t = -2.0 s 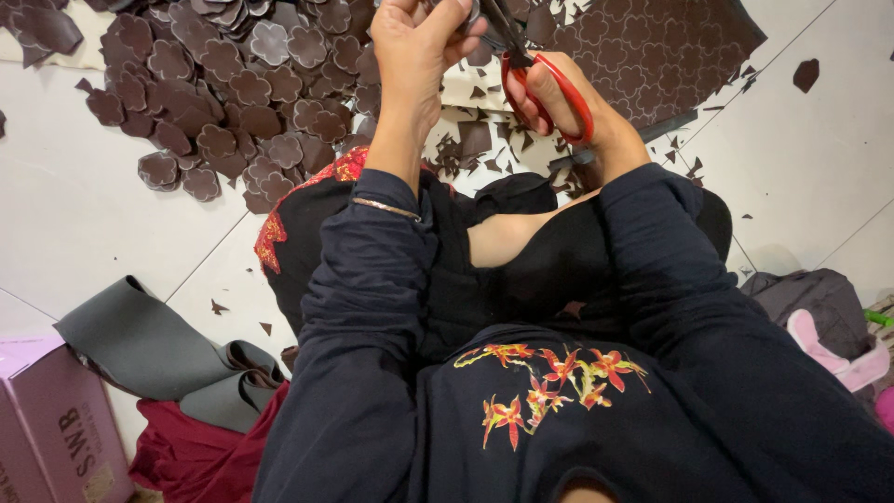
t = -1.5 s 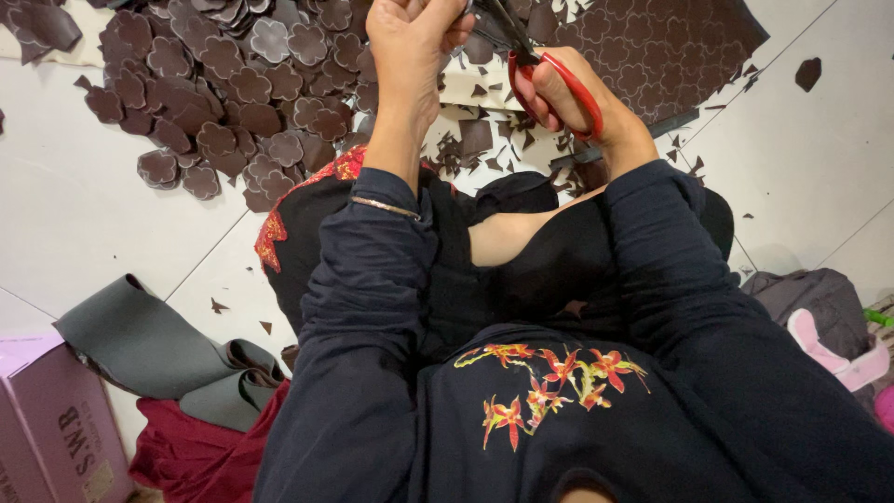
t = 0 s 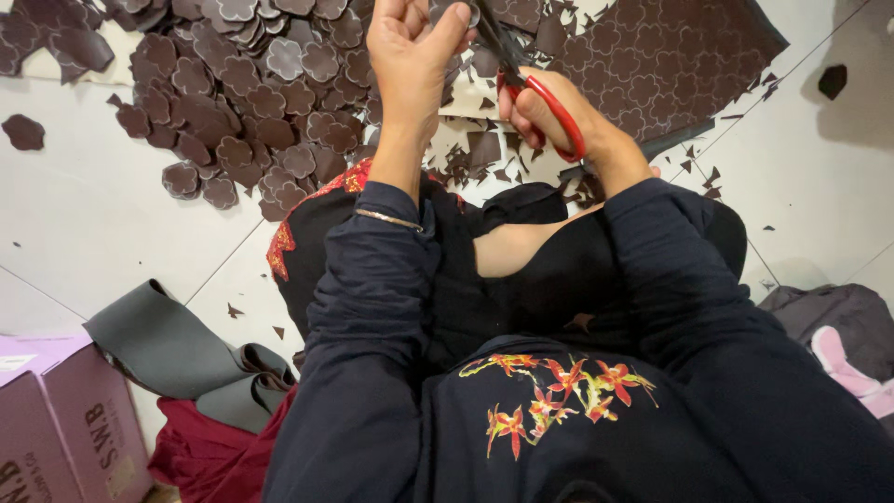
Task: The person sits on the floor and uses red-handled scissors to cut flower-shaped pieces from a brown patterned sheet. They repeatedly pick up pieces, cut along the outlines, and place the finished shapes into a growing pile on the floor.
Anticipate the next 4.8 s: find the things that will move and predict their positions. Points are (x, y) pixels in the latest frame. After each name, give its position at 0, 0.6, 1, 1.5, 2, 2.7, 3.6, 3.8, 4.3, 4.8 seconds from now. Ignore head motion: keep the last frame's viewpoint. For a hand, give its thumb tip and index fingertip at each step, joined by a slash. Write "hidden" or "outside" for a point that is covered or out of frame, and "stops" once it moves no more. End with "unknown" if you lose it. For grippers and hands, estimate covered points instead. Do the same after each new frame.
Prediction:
red-handled scissors: (518, 81) (496, 91) (495, 87) (504, 82) (518, 76) (515, 74) (518, 73) stops
small brown flower-shaped piece: (455, 14) (440, 16) (436, 14) (431, 14) (426, 14) (424, 7) (452, 9) (455, 9) (459, 12) (459, 17)
left hand: (459, 8)/outside (447, 18)/outside (442, 18)/outside (437, 14)/outside (434, 12)/outside (435, 7)/outside (466, 14)/outside (468, 14)/outside (468, 14)/outside (480, 15)/outside
right hand: (529, 97)/(511, 114) (513, 91)/(498, 133) (508, 91)/(506, 132) (516, 84)/(516, 128) (521, 84)/(528, 117) (504, 87)/(504, 116) (501, 88)/(500, 94) (509, 78)/(496, 98) (519, 73)/(500, 105) (526, 71)/(510, 110)

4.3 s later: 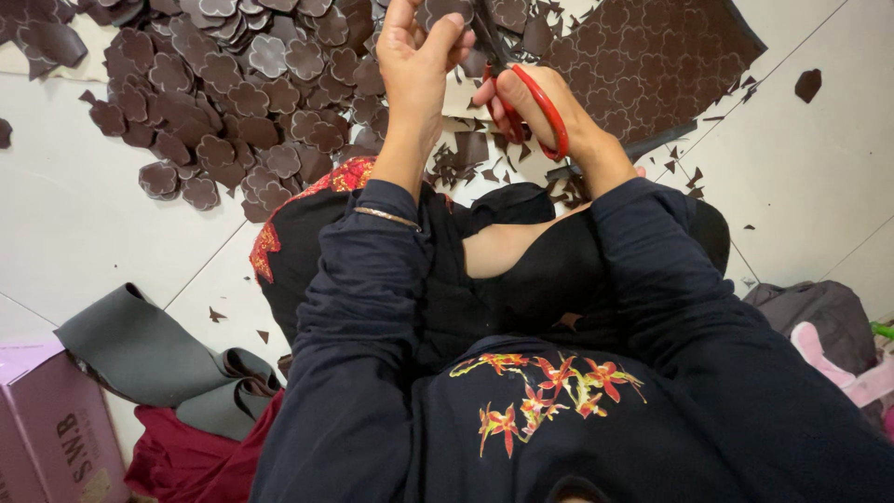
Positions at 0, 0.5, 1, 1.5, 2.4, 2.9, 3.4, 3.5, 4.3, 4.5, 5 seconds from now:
red-handled scissors: (506, 70) (508, 71) (509, 74) (504, 78) (507, 70) (520, 72) (515, 73) (515, 71) (525, 53) (525, 49) (518, 84)
small brown flower-shaped piece: (446, 13) (445, 18) (408, 19) (393, 16) (440, 18) (394, 12) (433, 10) (435, 10) (417, 9) (411, 4) (407, 2)
left hand: (455, 15)/outside (466, 16)/outside outside outside (453, 13)/outside outside (444, 6)/outside (446, 9)/outside outside outside (418, 1)/outside
right hand: (506, 73)/(487, 106) (513, 72)/(497, 111) (487, 89)/(485, 83) (494, 89)/(485, 107) (505, 70)/(491, 108) (513, 80)/(502, 112) (504, 81)/(497, 112) (506, 80)/(498, 109) (503, 76)/(528, 81) (504, 75)/(532, 69) (525, 108)/(532, 78)

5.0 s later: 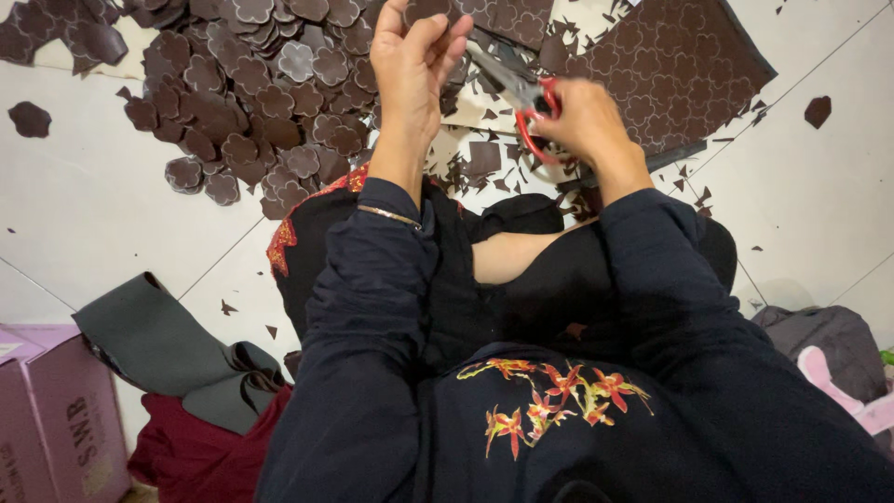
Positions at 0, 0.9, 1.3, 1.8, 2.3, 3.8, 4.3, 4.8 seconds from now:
red-handled scissors: (531, 101) (516, 79) (515, 81) (519, 75) (521, 76) (512, 84) stops
small brown flower-shaped piece: (427, 18) (459, 36) (463, 41) (470, 44) (466, 45) hidden hidden hidden
left hand: (438, 17)/outside (466, 24)/(460, 18) (467, 25)/(461, 23) (463, 26)/(462, 28) (462, 26)/(457, 26) (455, 19)/(433, 14) (457, 25)/(439, 20) (459, 26)/(443, 21)
right hand: (537, 124)/(545, 95) (514, 109)/(499, 91) (510, 109)/(493, 97) (531, 100)/(484, 97) (539, 105)/(488, 102) (520, 123)/(487, 99) (522, 124)/(489, 104) (526, 120)/(487, 110)

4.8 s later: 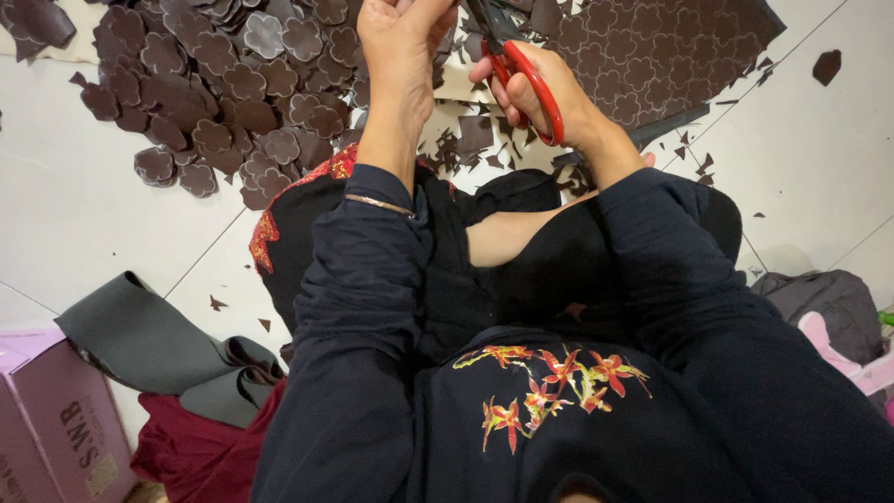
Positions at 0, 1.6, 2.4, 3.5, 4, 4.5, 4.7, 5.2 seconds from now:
red-handled scissors: (503, 50) (503, 49) (581, 17) (499, 49) (501, 50) (506, 48) stops
left hand: outside outside (389, 19)/outside unknown
right hand: (519, 91)/(478, 80) (518, 85)/(485, 87) outside/(551, 8) (489, 82)/(482, 67) (498, 89)/(475, 70) (514, 83)/(479, 70) (517, 84)/(478, 73) (522, 85)/(483, 77)

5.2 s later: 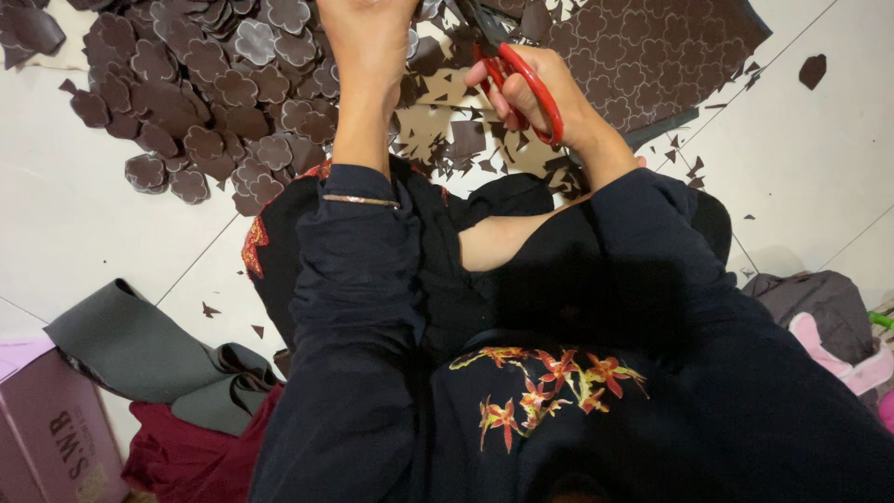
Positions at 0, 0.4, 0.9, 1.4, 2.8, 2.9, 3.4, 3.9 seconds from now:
brown strip with flower outlines: (429, 7) (430, 8) (439, 10) (447, 8) (459, 19) stops
right hand: (513, 90)/(475, 81) (518, 89)/(484, 87) (520, 82)/(483, 88) (526, 82)/(487, 88) (539, 79)/(480, 92) (540, 80)/(483, 93) (536, 85)/(487, 89) (528, 82)/(493, 91)

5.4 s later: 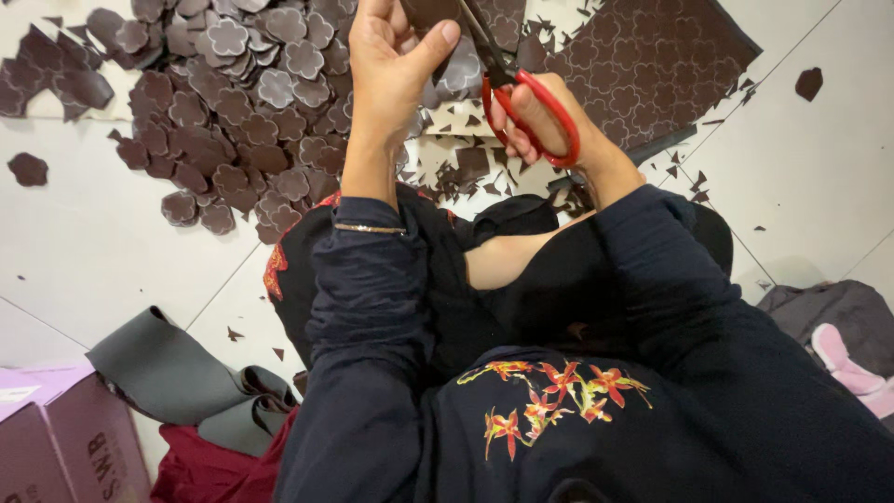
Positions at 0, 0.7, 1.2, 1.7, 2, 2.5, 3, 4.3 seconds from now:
red-handled scissors: (504, 80) (504, 83) (505, 83) (501, 87) (499, 88) (486, 99) (486, 84) (511, 77)
brown strip with flower outlines: (444, 42) (450, 46) (460, 67) (449, 72) (445, 68) (438, 91) (430, 86) (449, 54)
left hand: (451, 29)/outside (464, 51)/outside (471, 69)/outside (459, 70)/(460, 8) (454, 68)/(454, 8) (449, 82)/(456, 63) (430, 78)/(441, 59) (438, 44)/(420, 0)
right hand: (523, 89)/(502, 128) (535, 93)/(489, 131) (547, 89)/(487, 129) (543, 102)/(483, 131) (538, 97)/(477, 138) (536, 101)/(469, 157) (534, 81)/(455, 139) (502, 92)/(484, 80)

